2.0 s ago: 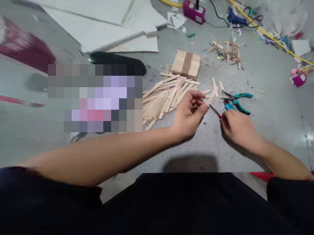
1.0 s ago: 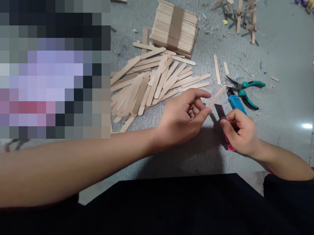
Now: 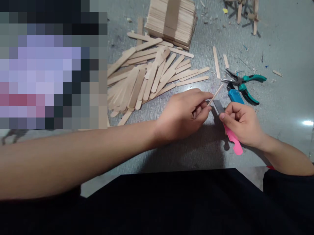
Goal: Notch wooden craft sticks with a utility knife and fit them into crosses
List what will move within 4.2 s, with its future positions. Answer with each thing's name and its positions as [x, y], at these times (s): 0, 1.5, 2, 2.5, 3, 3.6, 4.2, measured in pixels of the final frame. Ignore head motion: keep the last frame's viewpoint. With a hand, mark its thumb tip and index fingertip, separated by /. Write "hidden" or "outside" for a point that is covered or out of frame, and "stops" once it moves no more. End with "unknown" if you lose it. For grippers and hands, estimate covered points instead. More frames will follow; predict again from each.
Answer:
wooden craft stick: [213, 99] [229, 121] [224, 120] [185, 153] [185, 153] [185, 153] [181, 140]
small pink knife: [228, 129] hidden hidden [228, 110] [220, 113] [219, 111] [218, 110]
blue and black utility knife: [237, 100] [237, 100] [237, 100] [237, 100] [237, 100] [237, 100] [247, 102]
left hand: [208, 108]/[215, 102] [215, 131]/[218, 134] [214, 129]/[216, 133] [197, 97]/[194, 102] [196, 93]/[187, 85] [179, 165]/[181, 152] [174, 147]/[175, 149]
right hand: [214, 118]/[228, 121] [230, 125]/[226, 124] [229, 123]/[225, 123] [228, 113]/[229, 115] [220, 117]/[213, 113] [226, 104]/[225, 104] [236, 102]/[244, 96]

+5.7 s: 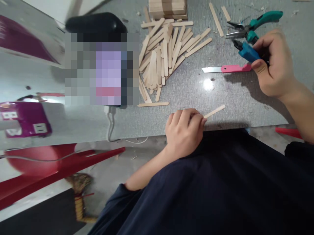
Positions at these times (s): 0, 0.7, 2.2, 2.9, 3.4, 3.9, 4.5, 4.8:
wooden craft stick: [208, 115] [201, 94] [209, 86] [210, 90] [210, 91] [210, 91] [211, 93] [212, 93]
blue and black utility knife: [256, 57] [242, 78] [249, 88] [247, 95] [247, 97] [245, 100] [241, 101] [243, 101]
left hand: [204, 116]/[202, 120] [197, 104]/[190, 89] [204, 99]/[209, 77] [201, 99]/[210, 73] [202, 100]/[209, 74] [202, 100]/[210, 74] [203, 99]/[208, 74] [205, 100]/[209, 75]
right hand: [253, 63]/[249, 51] [241, 75]/[238, 76] [239, 98]/[228, 76] [227, 97]/[224, 93] [228, 97]/[223, 93] [229, 99]/[222, 92] [247, 96]/[235, 94] [247, 96]/[234, 94]

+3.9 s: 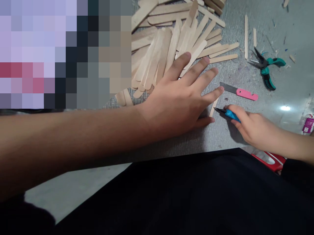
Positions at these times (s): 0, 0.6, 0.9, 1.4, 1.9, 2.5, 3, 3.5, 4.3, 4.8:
right hand: [233, 121]/[224, 110] [251, 125]/[235, 116] [251, 125]/[235, 116] [250, 126]/[229, 112] unknown

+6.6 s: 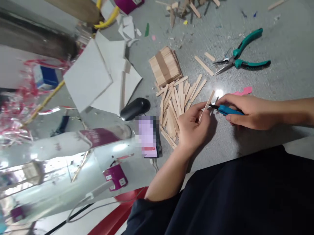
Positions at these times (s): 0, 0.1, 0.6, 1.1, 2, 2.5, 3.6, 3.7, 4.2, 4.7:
wooden craft stick: [207, 106] [207, 110] [207, 114] [207, 115] [210, 113] [208, 110] [208, 108] [208, 108] [213, 107] [212, 102]
blue and black utility knife: [235, 112] [235, 114] [243, 119] [248, 115] [247, 114] [246, 115] [239, 117] [239, 117] [241, 122] [237, 118]
left hand: [208, 109]/[211, 105] [208, 112]/[211, 108] [209, 115]/[211, 114] [209, 116]/[210, 114] [210, 117]/[213, 113] [208, 115]/[212, 111] [210, 113]/[212, 104] [210, 113]/[212, 104] [214, 114]/[216, 104] [217, 115]/[216, 101]
right hand: [223, 119]/[218, 114] [223, 120]/[217, 117] [217, 119]/[221, 126] [221, 112]/[226, 117] [224, 111]/[226, 116] [227, 115]/[225, 120] [222, 113]/[224, 118] [222, 113]/[224, 118] [220, 114]/[230, 119] [224, 112]/[229, 120]

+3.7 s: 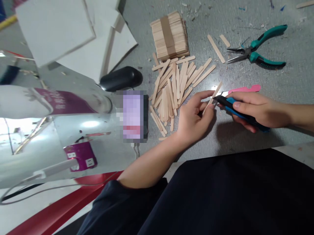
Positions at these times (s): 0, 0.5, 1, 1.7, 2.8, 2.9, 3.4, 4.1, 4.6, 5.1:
wooden craft stick: [212, 99] [217, 98] [216, 93] [212, 100] [211, 103] [210, 103] [211, 102] [216, 101] [220, 103] [216, 106]
blue and black utility knife: [242, 114] [243, 119] [241, 115] [236, 111] [237, 112] [236, 112] [235, 111] [237, 113] [239, 116] [239, 116]
left hand: [214, 103]/[216, 95] [216, 106]/[220, 96] [219, 107]/[220, 94] [221, 115]/[219, 93] [215, 115]/[215, 102] [216, 115]/[214, 100] [217, 112]/[215, 101] [217, 109]/[230, 94] [219, 114]/[239, 99] [218, 117]/[220, 112]
right hand: [226, 106]/[226, 112] [223, 107]/[232, 114] [228, 105]/[231, 115] [227, 113]/[234, 123] [229, 120]/[229, 126] [230, 119]/[231, 127] [229, 118]/[235, 126] [234, 117]/[222, 114] [244, 120]/[226, 111] [239, 124]/[227, 114]

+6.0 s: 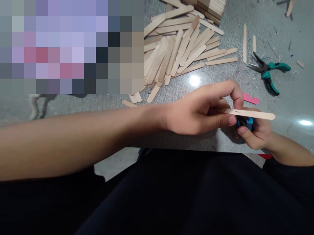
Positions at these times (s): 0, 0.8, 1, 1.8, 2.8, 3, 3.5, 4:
wooden craft stick: [244, 113] [232, 87] [228, 92] [222, 91] [219, 98] [218, 100] [217, 102] [218, 104]
blue and black utility knife: hidden [248, 121] [251, 132] [239, 135] [233, 114] [230, 115] [230, 116] [226, 116]
left hand: [244, 124]/[236, 117] [231, 96]/[220, 111] [232, 96]/[216, 114] [232, 95]/[213, 111] [222, 101]/[212, 109] [217, 103]/[211, 112] [216, 105]/[209, 113] [220, 107]/[206, 116]

